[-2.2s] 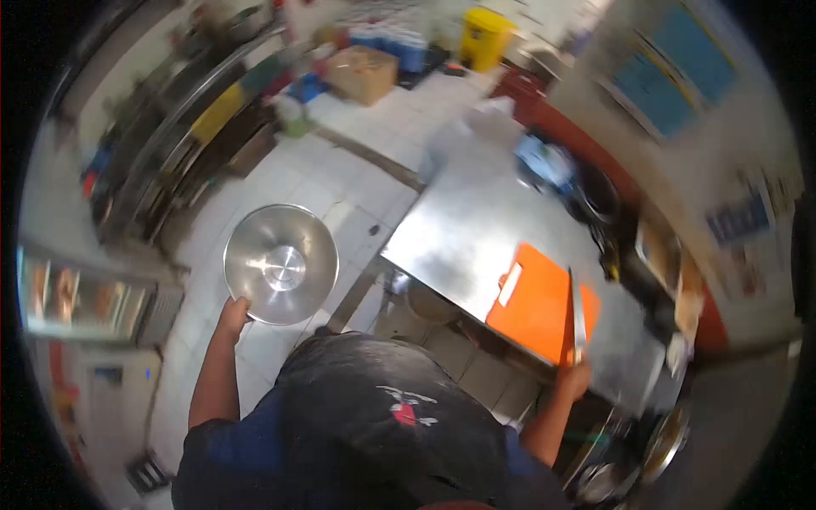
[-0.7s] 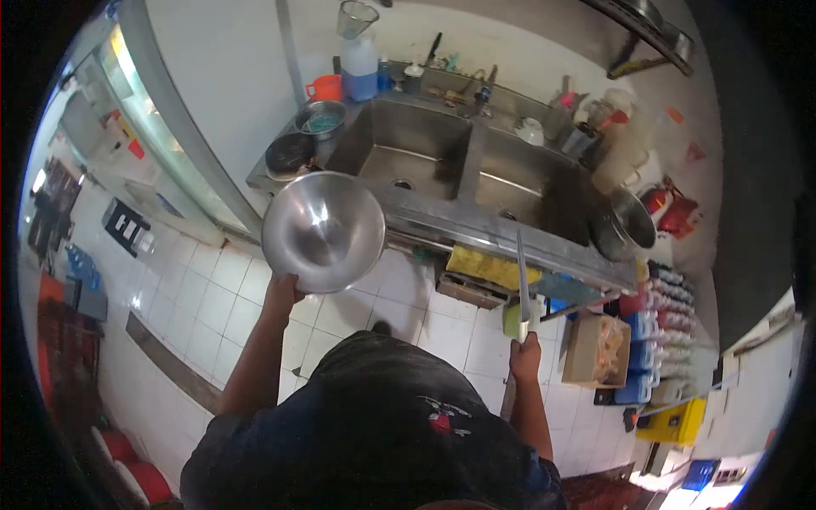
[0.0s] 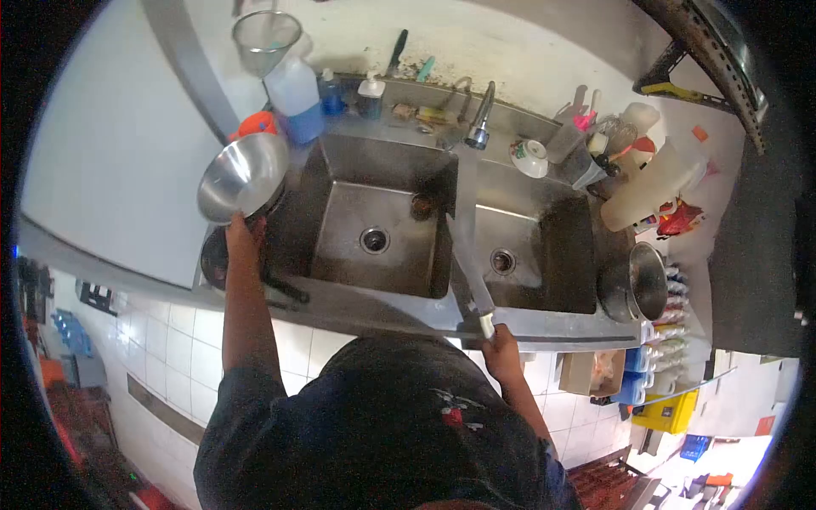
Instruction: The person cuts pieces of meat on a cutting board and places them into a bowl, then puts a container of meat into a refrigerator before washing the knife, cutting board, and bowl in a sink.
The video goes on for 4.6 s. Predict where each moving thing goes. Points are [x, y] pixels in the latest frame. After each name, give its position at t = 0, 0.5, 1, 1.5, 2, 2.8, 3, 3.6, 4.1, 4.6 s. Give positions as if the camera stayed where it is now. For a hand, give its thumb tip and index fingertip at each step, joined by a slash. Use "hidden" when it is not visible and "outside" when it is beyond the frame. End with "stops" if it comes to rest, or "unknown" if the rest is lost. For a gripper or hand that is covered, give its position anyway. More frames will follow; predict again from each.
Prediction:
large knife with white handle: [472, 280] [416, 203] [430, 204] [439, 202] [427, 200] [444, 195] [443, 191] [459, 206] [467, 197] [463, 221]
flexible chrome faucet with spray head: [481, 127] [481, 127] [481, 127] [464, 122] [468, 122] [466, 127] [473, 125] stops
left hand: [242, 208]/[250, 207] [420, 214]/[414, 217] [434, 200]/[429, 209] [442, 200]/[442, 199] [426, 198]/[428, 197] [443, 191]/[446, 191] [447, 189]/[446, 187] [435, 141]/[437, 146] [477, 200]/[471, 198] [419, 148]/[418, 151]
right hand: [484, 338]/[492, 331] [429, 262]/[438, 255] [471, 144]/[479, 132] [456, 135]/[465, 123] [470, 128]/[458, 121] [475, 122]/[459, 121] [467, 175]/[465, 173] [472, 265]/[471, 267] [460, 241]/[458, 243] [485, 278]/[486, 274]

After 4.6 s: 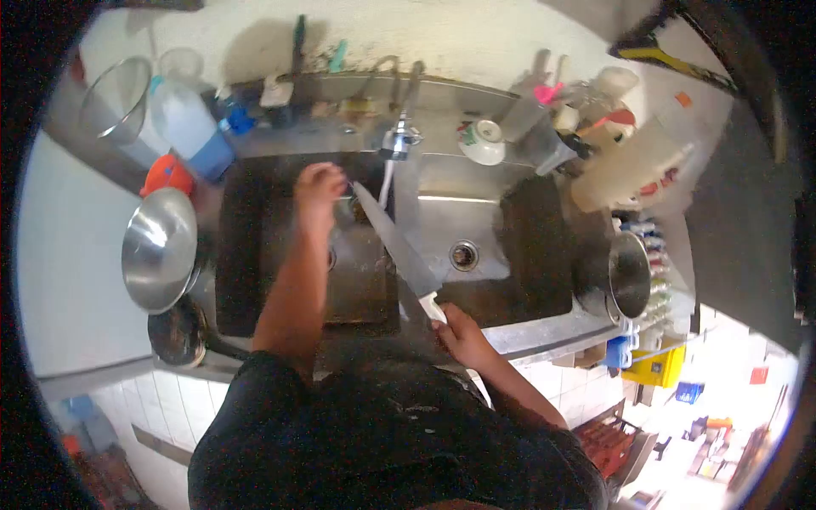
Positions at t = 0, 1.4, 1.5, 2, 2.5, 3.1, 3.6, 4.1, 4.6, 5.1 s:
large knife with white handle: [403, 255] [580, 98] [587, 104] hidden hidden hidden hidden hidden hidden hidden
orange plastic cutting board: hidden hidden hidden hidden outside outside outside outside outside [444, 454]
left hand: [336, 169]/[336, 172] [385, 212]/[376, 213] [392, 197]/[380, 201] [365, 303]/[355, 279] [377, 303]/[368, 277] [456, 497]/[461, 477] outside/[485, 502] [418, 498]/[425, 477] [359, 469]/[364, 446] [406, 488]/[419, 471]
right hand: [437, 322]/[438, 316] [596, 115]/[597, 100] [597, 117]/[601, 99] [530, 387]/[536, 376] outside outside outside outside outside [454, 509]/[462, 496]

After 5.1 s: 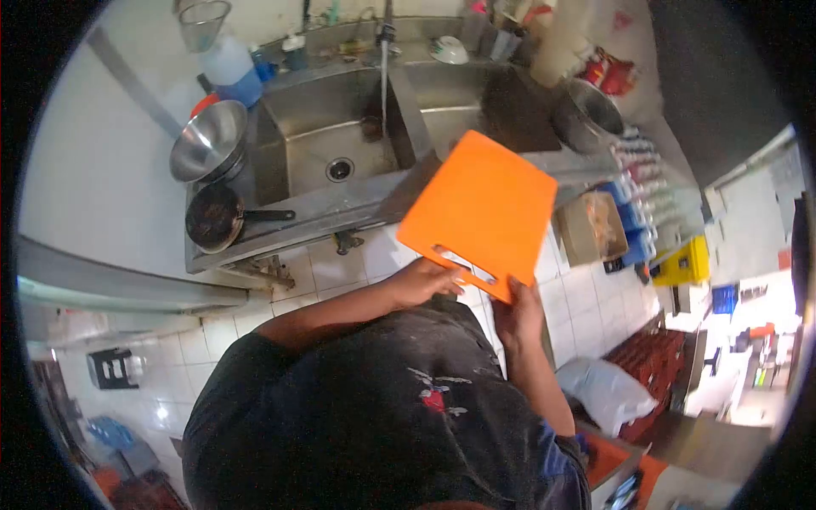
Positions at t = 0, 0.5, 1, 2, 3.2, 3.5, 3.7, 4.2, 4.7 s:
orange plastic cutting board: [478, 214] [412, 127] [391, 107] [387, 115] [402, 106] [402, 102] [400, 108] [394, 118] [469, 63]
left hand: [453, 270]/[462, 252] [381, 154]/[378, 157] [341, 106]/[336, 108] [347, 98]/[343, 98] [365, 84]/[362, 85] [367, 76]/[364, 76] [366, 85]/[362, 85] [370, 80]/[370, 80] [473, 45]/[466, 40]
right hand: [513, 277]/[516, 262] [452, 157]/[445, 157] [387, 134]/[380, 107] [403, 84]/[414, 71] [400, 114]/[402, 95] [459, 122]/[469, 121] [409, 117]/[408, 98] [412, 87]/[414, 77] [472, 62]/[469, 34]

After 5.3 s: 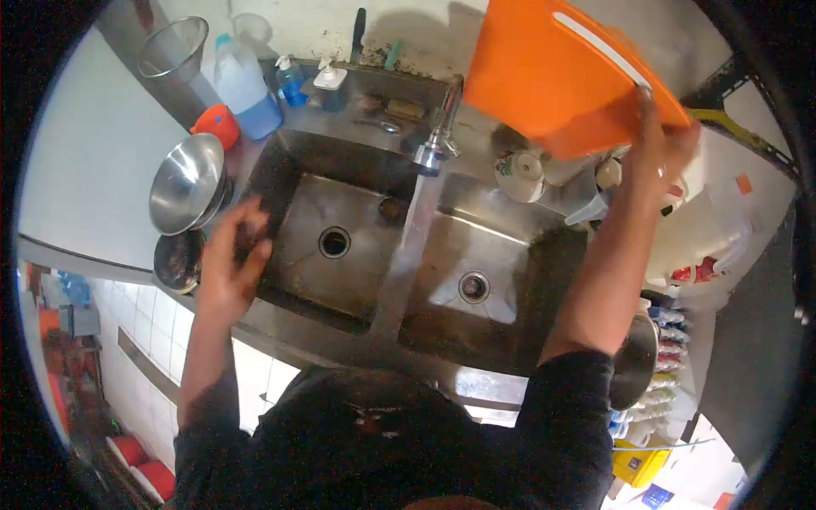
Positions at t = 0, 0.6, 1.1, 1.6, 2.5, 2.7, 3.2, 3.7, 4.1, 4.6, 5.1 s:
large stainless steel mixing bowl: [186, 184] [186, 184] [186, 184] [186, 184] [194, 180] [283, 211] [419, 286] [367, 259] [369, 258] [369, 269] [401, 243]
orange plastic cutting board: [567, 79] [497, 74] [487, 81] stops
left hand: [261, 250]/[254, 207] [238, 362]/[227, 334] [254, 360]/[245, 330] [266, 361]/[256, 329] [166, 224]/[166, 221] [229, 248]/[235, 223] [360, 279]/[374, 284] [310, 267]/[325, 247] [303, 268]/[314, 235] [314, 264]/[322, 227] [334, 250]/[351, 227]
right hand: [642, 91]/[667, 99] [546, 50]/[560, 55] [532, 105]/[560, 94] [527, 191]/[530, 163] [428, 338]/[436, 305] [385, 332]/[406, 299] [418, 334]/[467, 317] [335, 261]/[365, 228] [369, 259]/[378, 258] [354, 238]/[366, 238] [396, 262]/[409, 261]

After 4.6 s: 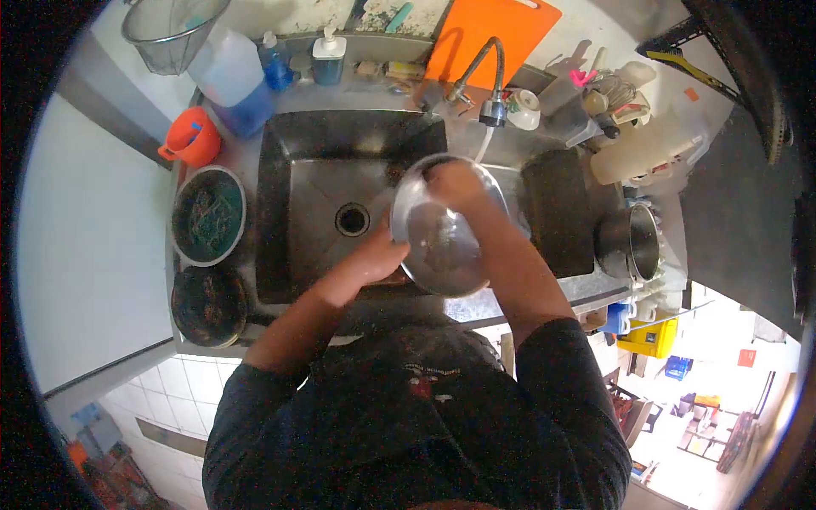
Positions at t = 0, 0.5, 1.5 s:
large stainless steel mixing bowl: [449, 224] [459, 193] [411, 169]
left hand: [403, 237]/[405, 196] [416, 217]/[417, 190] [328, 203]/[373, 156]
right hand: [428, 199]/[436, 196] [461, 211]/[467, 208] [505, 244]/[529, 201]

